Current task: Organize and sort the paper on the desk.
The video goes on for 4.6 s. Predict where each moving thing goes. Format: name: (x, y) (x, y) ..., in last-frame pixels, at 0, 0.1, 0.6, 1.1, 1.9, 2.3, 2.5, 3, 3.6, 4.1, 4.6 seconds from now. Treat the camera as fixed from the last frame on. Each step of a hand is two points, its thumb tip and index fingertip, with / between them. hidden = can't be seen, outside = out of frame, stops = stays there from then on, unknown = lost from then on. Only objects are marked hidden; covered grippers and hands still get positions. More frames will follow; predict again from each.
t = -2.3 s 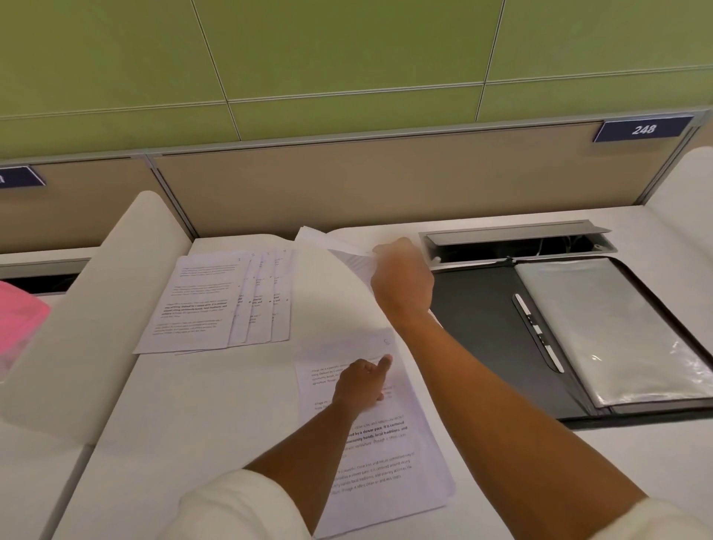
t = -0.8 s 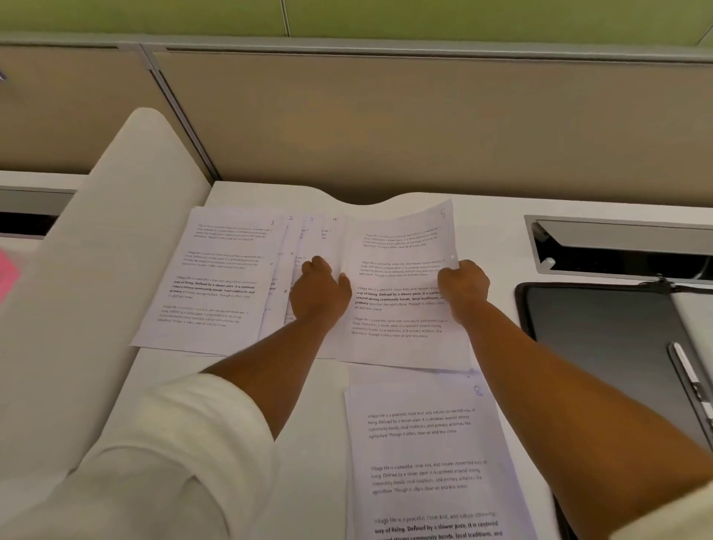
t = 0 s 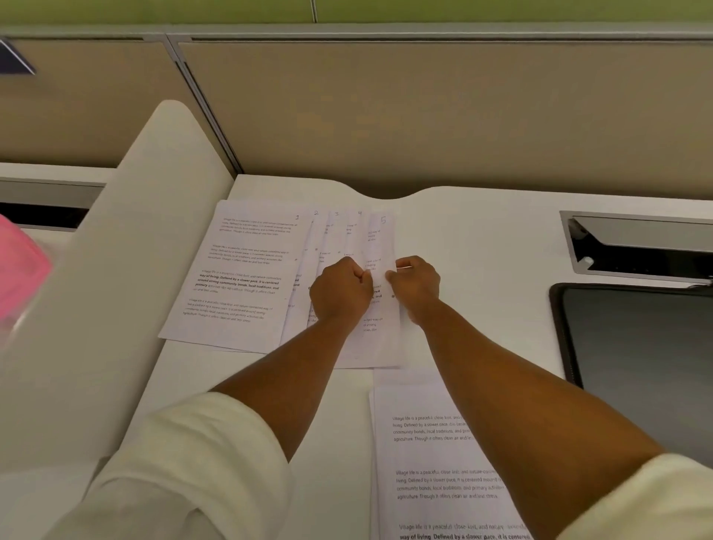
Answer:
printed sheet numbered 6: hidden hidden hidden hidden hidden hidden hidden hidden hidden (529, 534) (539, 514)
printed sheet numbered 8: (446, 490) (446, 490) (446, 490) (446, 490) (446, 490) (446, 490) (446, 490) (447, 489) (441, 495) (444, 503) (449, 509)
left hand: (367, 265)/(359, 275) (367, 265)/(359, 276) (366, 265)/(362, 276) (371, 265)/(359, 263) (396, 315)/(389, 321) (448, 408)/(441, 405) (510, 465)/(493, 456) (537, 476)/(530, 487) (498, 469)/(471, 456) (511, 479)/(487, 463) (506, 459)/(471, 421)
right hand: (393, 272)/(395, 264) (402, 273)/(397, 267) (397, 274)/(395, 265) (396, 270)/(397, 266) (470, 338)/(477, 342) (541, 429)/(535, 406) (549, 475)/(544, 444) (528, 507)/(515, 485) (527, 487)/(527, 461) (512, 492)/(538, 469) (553, 469)/(547, 483)

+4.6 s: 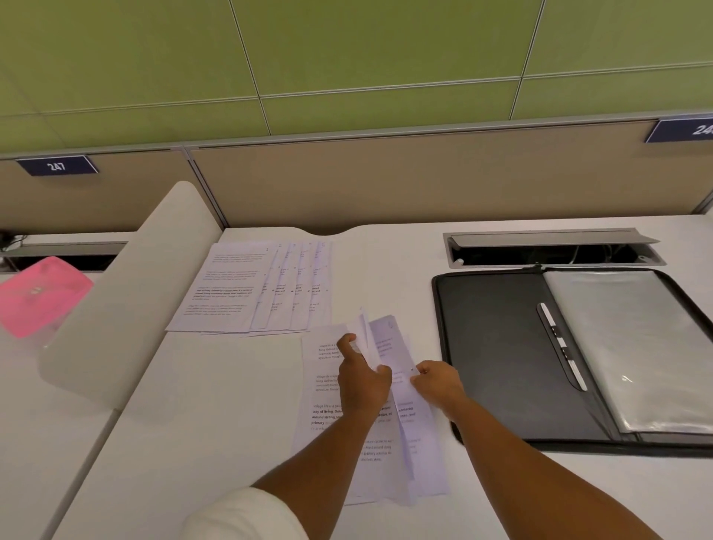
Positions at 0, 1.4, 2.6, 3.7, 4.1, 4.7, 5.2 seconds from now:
printed sheet numbered 6: (412, 406) (297, 306) (196, 416) (172, 417) stops
printed sheet numbered 8: (354, 412) (366, 417) (366, 417) (366, 417) (366, 417) (375, 426) (371, 432)
left hand: (383, 365)/(356, 339) (238, 318)/(251, 327) (145, 395)/(130, 386) (239, 376)/(235, 367) (301, 387)/(292, 378) (332, 403)/(316, 390) (377, 389)/(364, 388)
right hand: (419, 376)/(415, 385) (342, 276)/(335, 275) (234, 392)/(246, 378) (300, 374)/(305, 363) (395, 383)/(410, 368) (408, 390)/(406, 388) (405, 390)/(404, 396)

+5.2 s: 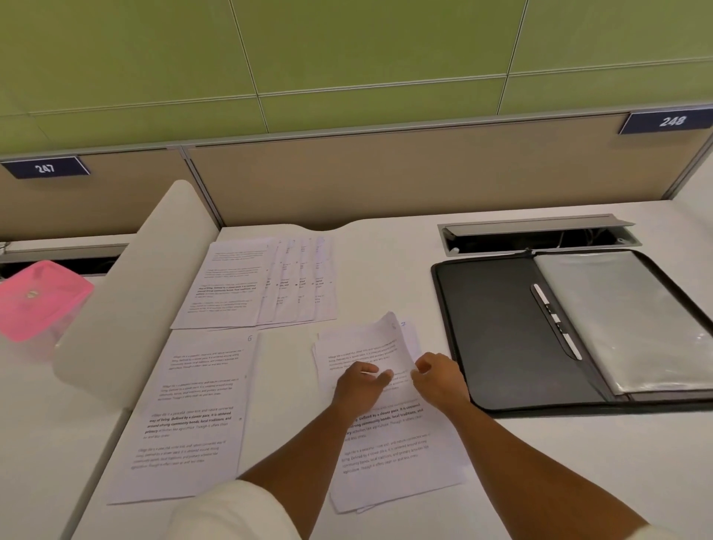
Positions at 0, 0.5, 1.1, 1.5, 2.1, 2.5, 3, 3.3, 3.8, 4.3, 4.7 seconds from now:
printed sheet numbered 6: (189, 407) (189, 407) (189, 407) (189, 407) (189, 407) (189, 407) (190, 408) (189, 410) (181, 413) (178, 420) (184, 417)
printed sheet numbered 7: hidden (409, 370) (406, 372) (423, 338) (383, 259) (335, 291) (300, 362) (280, 387) (207, 412) (204, 416) (191, 411)
printed sheet numbered 8: (388, 410) (386, 415) (384, 417) (386, 423) (402, 416) (388, 417) stops
left hand: (391, 370)/(376, 371) (408, 354)/(388, 361) (384, 378)/(390, 372) (396, 382)/(401, 374) (418, 351)/(409, 385) (316, 371)/(306, 376) (255, 396)/(238, 387) (243, 393)/(240, 391) (234, 395)/(232, 392) (233, 395)/(232, 391) (237, 395)/(238, 392)
right hand: (416, 369)/(416, 375) (408, 368)/(394, 372) (409, 373)/(421, 364) (461, 320)/(456, 321) (419, 237)/(408, 227) (394, 269)/(384, 275) (375, 336)/(369, 347) (356, 360)/(352, 364) (303, 386)/(291, 389) (300, 396)/(295, 401) (265, 392)/(263, 390)

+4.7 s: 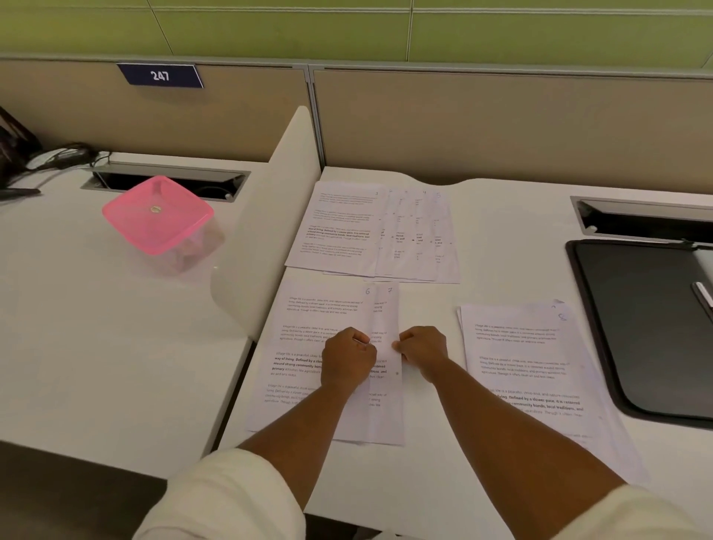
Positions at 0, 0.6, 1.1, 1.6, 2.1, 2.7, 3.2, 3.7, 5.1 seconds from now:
printed sheet numbered 7: (383, 362) (392, 360) (437, 348) (437, 348) (437, 348) (437, 348) (429, 355) (430, 365) (449, 362)
printed sheet numbered 8: (535, 386) (535, 386) (535, 386) (541, 394) (546, 389) (503, 370) (473, 368) (433, 361) (415, 370)
left hand: (368, 345)/(368, 342) (385, 326)/(376, 333) (444, 337)/(435, 342) (494, 369)/(470, 366) (482, 360)/(483, 366) (422, 338)/(412, 340) (399, 345)/(383, 340) (396, 341)/(390, 347) (414, 341)/(404, 351)
right hand: (393, 346)/(394, 345) (403, 337)/(421, 346) (517, 347)/(515, 343) (571, 371)/(590, 361) (590, 367)/(580, 356) (540, 353)/(532, 347) (521, 352)/(504, 349) (477, 346)/(463, 339) (454, 352)/(450, 352)

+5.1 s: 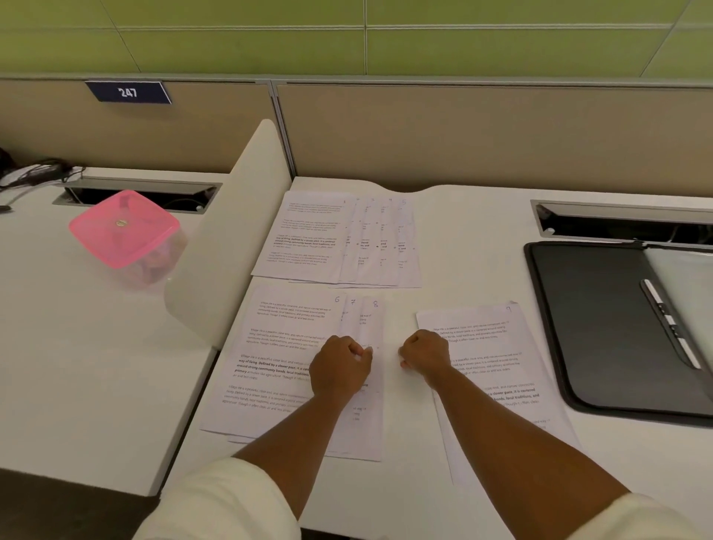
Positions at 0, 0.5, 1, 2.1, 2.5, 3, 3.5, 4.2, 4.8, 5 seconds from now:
printed sheet numbered 7: (346, 362) (349, 344) stops
printed sheet numbered 8: (369, 373) (374, 360) (374, 360) (373, 367) (373, 376) (371, 374) (371, 373) (373, 349) stops
printed sheet numbered 9: (496, 384) (496, 384) (493, 393) (447, 377) (412, 370) (400, 373) (401, 375) (401, 353) stops
left hand: (370, 345)/(361, 355) (428, 358)/(423, 371) (444, 367)/(440, 361) (385, 354)/(372, 336) (379, 348)/(378, 339) (379, 347)/(378, 338) (382, 330)/(381, 332) (333, 266)/(334, 267) (290, 264)/(278, 257) (287, 266)/(277, 261)
right hand: (411, 354)/(406, 355) (483, 352)/(487, 344) (498, 357)/(503, 344) (497, 346)/(490, 343) (443, 347)/(435, 341) (415, 348)/(410, 344) (417, 325)/(421, 327) (370, 264)/(369, 263) (348, 256)/(348, 252) (344, 254)/(346, 252)

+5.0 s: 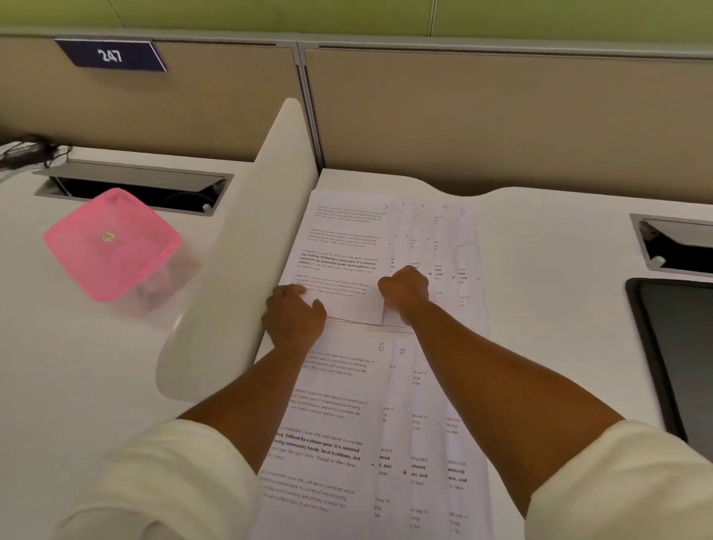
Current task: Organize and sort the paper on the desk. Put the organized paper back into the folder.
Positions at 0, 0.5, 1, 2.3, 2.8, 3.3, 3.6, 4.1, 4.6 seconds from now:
printed sheet numbered 1: (339, 255) (336, 246) (399, 249) outside outside outside outside outside outside
left hand: (317, 299)/(303, 289) (317, 295)/(306, 288) (354, 290)/(326, 278) outside/(711, 443) outside outside outside outside outside
right hand: (390, 289)/(394, 287) (383, 282)/(375, 277) (462, 304)/(453, 289) outside outside outside outside outside outside

